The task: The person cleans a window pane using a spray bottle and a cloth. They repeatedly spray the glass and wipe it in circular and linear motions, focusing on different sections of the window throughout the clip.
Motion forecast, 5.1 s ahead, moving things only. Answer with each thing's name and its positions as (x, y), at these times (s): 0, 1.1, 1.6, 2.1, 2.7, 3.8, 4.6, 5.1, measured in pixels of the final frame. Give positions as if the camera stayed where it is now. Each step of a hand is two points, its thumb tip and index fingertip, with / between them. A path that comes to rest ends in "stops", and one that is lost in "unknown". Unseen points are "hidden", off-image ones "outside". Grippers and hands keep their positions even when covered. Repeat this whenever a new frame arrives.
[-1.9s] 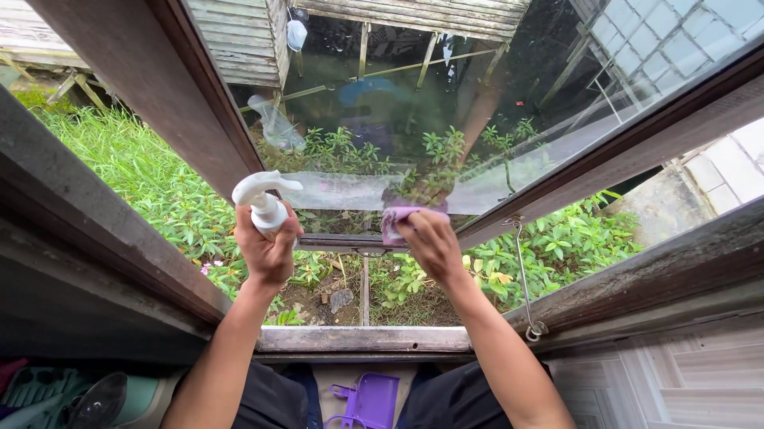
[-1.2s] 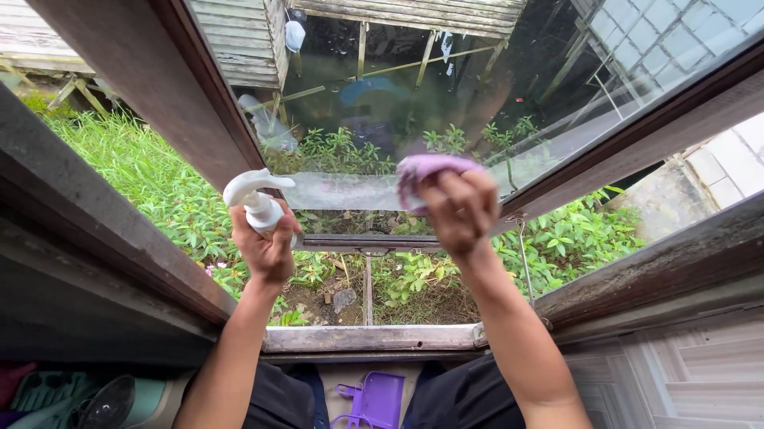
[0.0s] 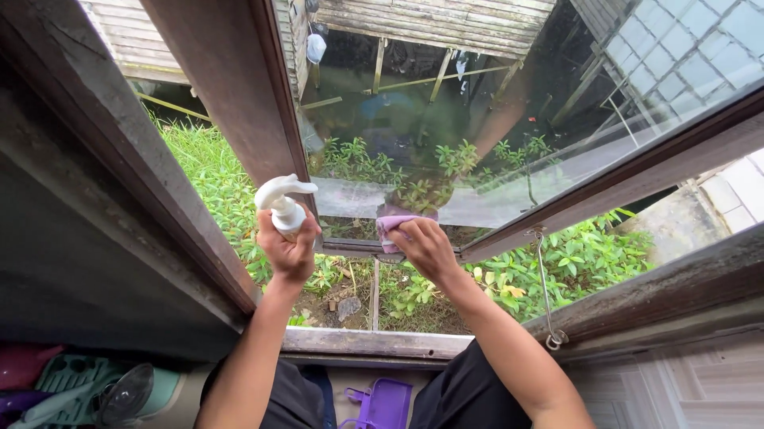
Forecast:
white spray bottle: (285, 210) (285, 212) (280, 214) (270, 210) (264, 209) (264, 207) (273, 206) (287, 209)
purple cloth: (395, 231) (406, 213) (371, 214) (378, 137) (341, 232) (411, 186) (407, 210) (410, 218)
left hand: (311, 221)/(299, 213) (307, 226)/(290, 210) (305, 223)/(289, 208) (294, 222)/(283, 212) (286, 220)/(274, 208) (290, 217)/(276, 207) (296, 217)/(283, 202) (310, 223)/(297, 208)
right hand: (390, 238)/(393, 233) (395, 221)/(405, 208) (357, 221)/(368, 219) (370, 145)/(370, 130) (336, 240)/(332, 234) (417, 179)/(418, 175) (392, 209)/(391, 202) (401, 220)/(403, 207)

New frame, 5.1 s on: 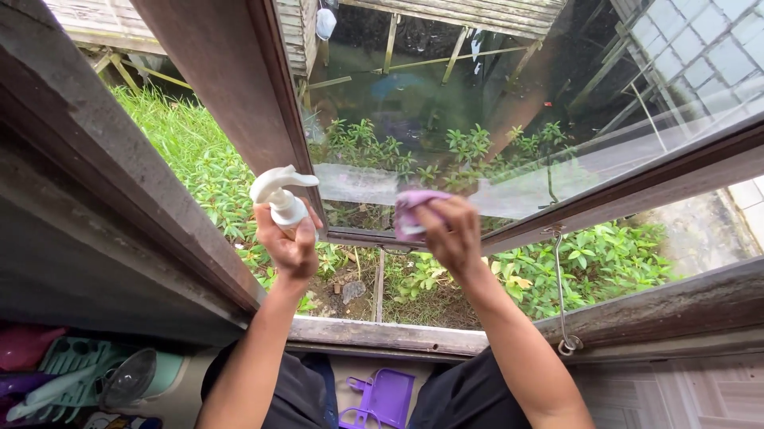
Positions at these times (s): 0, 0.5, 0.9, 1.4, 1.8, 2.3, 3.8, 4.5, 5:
white spray bottle: (284, 203) (282, 199) (293, 204) (311, 204) (325, 210) (328, 210) (319, 206) (310, 212) (309, 217)
purple cloth: (417, 214) (515, 202) (424, 231) (520, 210) (457, 237) (552, 212) (546, 221) (483, 229) (472, 229)
left hand: (309, 218)/(295, 202) (306, 215)/(292, 197) (317, 220)/(304, 200) (334, 219)/(320, 201) (344, 225)/(329, 209) (348, 224)/(335, 203) (339, 221)/(326, 206) (333, 227)/(316, 200) (331, 234)/(314, 199)
right hand: (407, 216)/(410, 202) (511, 194)/(516, 187) (425, 237)/(422, 228) (524, 197)/(529, 199) (465, 239)/(465, 238) (558, 199)/(563, 214) (548, 206)/(561, 207) (485, 220)/(491, 222) (472, 221)/(480, 226)

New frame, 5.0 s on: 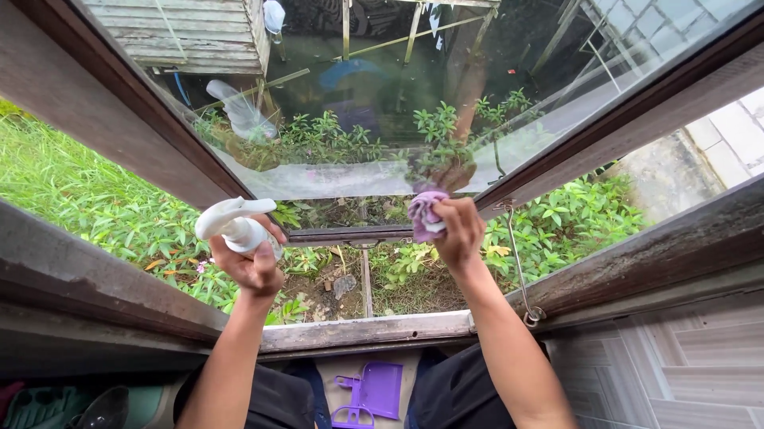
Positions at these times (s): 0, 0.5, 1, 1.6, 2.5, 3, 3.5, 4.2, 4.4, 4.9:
white spray bottle: (240, 230) (236, 226) (240, 224) (232, 224) (217, 228) (203, 226) (202, 229) (196, 226) (188, 228) (177, 227)
purple cloth: (427, 214) (494, 196) (396, 221) (413, 208) (372, 216) (444, 147) (357, 215) (324, 208) (328, 217) (271, 162)
left hand: (266, 244)/(243, 210) (263, 235)/(233, 204) (267, 238)/(240, 207) (258, 238)/(233, 208) (244, 241)/(227, 226) (233, 238)/(217, 226) (231, 240)/(218, 226) (226, 238)/(213, 226) (220, 239)/(206, 228) (206, 240)/(194, 221)
right hand: (426, 206)/(435, 210) (492, 188)/(513, 187) (406, 222)/(403, 217) (408, 200)/(415, 195) (367, 230)/(367, 206) (436, 150)/(437, 133) (349, 223)/(340, 224) (317, 215)/(309, 209) (325, 218)/(315, 216) (268, 171)/(261, 145)

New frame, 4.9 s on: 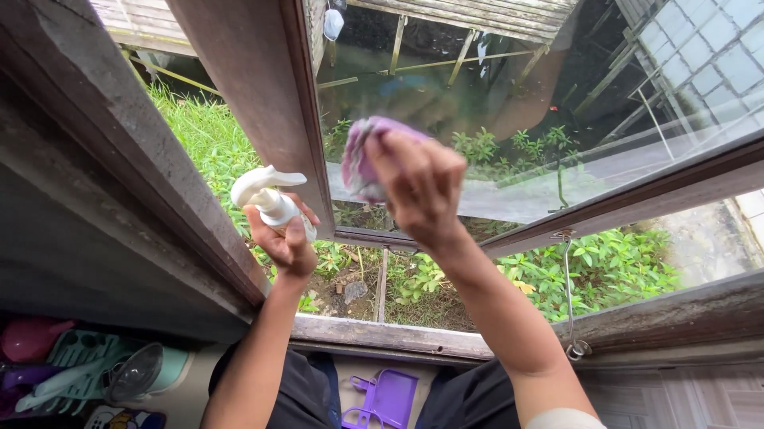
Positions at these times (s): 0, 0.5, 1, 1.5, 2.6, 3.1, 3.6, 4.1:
white spray bottle: (272, 203) (281, 204) (280, 200) (281, 203) (294, 202) (301, 206) (287, 202) (300, 201)
purple cloth: (376, 156) (372, 205) (387, 184) (388, 193) (508, 150) (386, 209) (490, 201) (443, 211)
left hand: (296, 218)/(285, 200) (305, 220)/(293, 205) (304, 214)/(292, 202) (305, 218)/(294, 199) (315, 219)/(306, 202) (323, 224)/(311, 209) (312, 216)/(300, 204) (321, 217)/(309, 198)
right hand: (372, 164)/(371, 139) (368, 202)/(362, 198) (398, 181)/(388, 173) (396, 194)/(379, 191) (514, 161)/(530, 134) (393, 211)/(389, 206) (490, 185)/(489, 189) (450, 208)/(445, 198)

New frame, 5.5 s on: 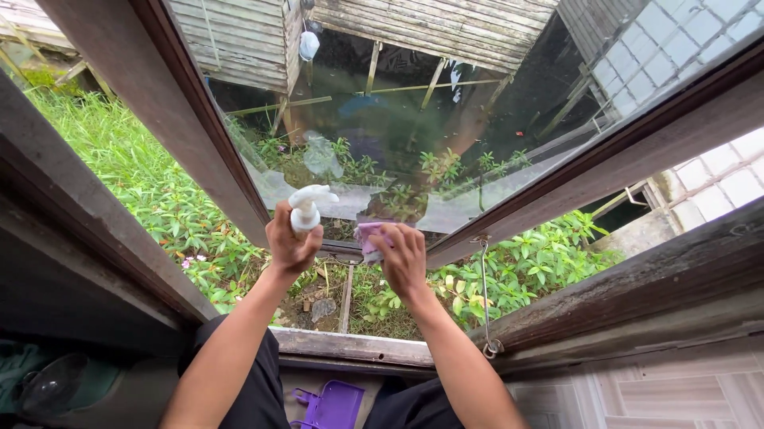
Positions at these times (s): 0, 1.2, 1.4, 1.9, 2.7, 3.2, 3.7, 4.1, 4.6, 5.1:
white spray bottle: (306, 211) (325, 235) (326, 241) (326, 249) (297, 244) (279, 246) stops
purple cloth: (374, 240) (437, 218) (403, 233) (441, 215) (428, 213) (399, 230) (482, 153) (377, 211) (378, 213) (564, 106)
left hand: (322, 226)/(304, 209) (345, 249)/(331, 228) (339, 257)/(332, 234) (340, 259)/(349, 224) (314, 252)/(317, 222) (299, 251)/(298, 222) (308, 246)/(307, 217) (308, 248)/(309, 221) (306, 249)/(307, 222) (302, 246)/(298, 218)
right hand: (378, 240)/(375, 241) (442, 212)/(448, 216) (408, 233)/(414, 233) (447, 206)/(451, 209) (438, 206)/(440, 205) (411, 224)/(401, 216) (473, 176)/(499, 141) (378, 214)/(369, 207) (394, 217)/(384, 210) (580, 119)/(596, 88)

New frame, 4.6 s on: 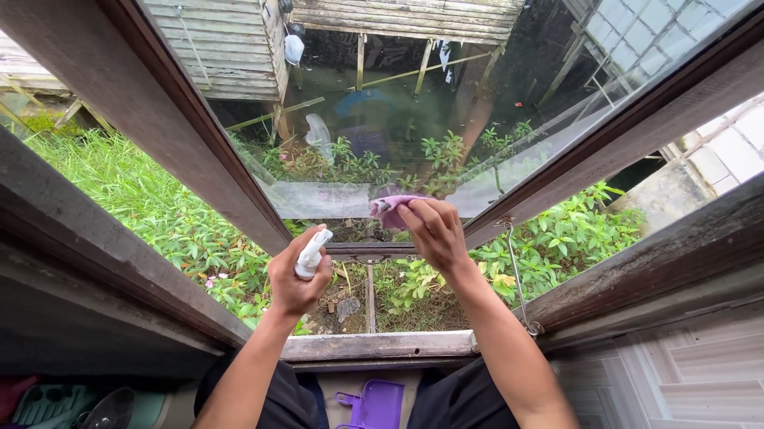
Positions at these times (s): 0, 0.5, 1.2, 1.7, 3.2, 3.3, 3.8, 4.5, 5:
white spray bottle: (310, 256) (305, 256) (304, 258) (299, 258) (283, 253) (281, 253) (275, 251) (259, 253) (252, 250)
purple cloth: (394, 211) (592, 74) (422, 212) (507, 36) (373, 171) (363, 198) (380, 102) (337, 208) (351, 116)
left hand: (328, 259)/(324, 231) (324, 257)/(315, 230) (322, 260)/(317, 233) (317, 258)/(309, 231) (304, 253)/(294, 227) (302, 253)/(292, 227) (294, 249)/(284, 225) (281, 250)/(266, 227) (271, 247)/(255, 224)
right hand: (411, 213)/(400, 207) (611, 85)/(628, 49) (419, 207)/(415, 205) (527, 64)/(543, 23) (386, 175)/(381, 171) (367, 200)/(360, 200) (378, 111)/(370, 105) (340, 210)/(315, 212) (343, 125)/(332, 115)

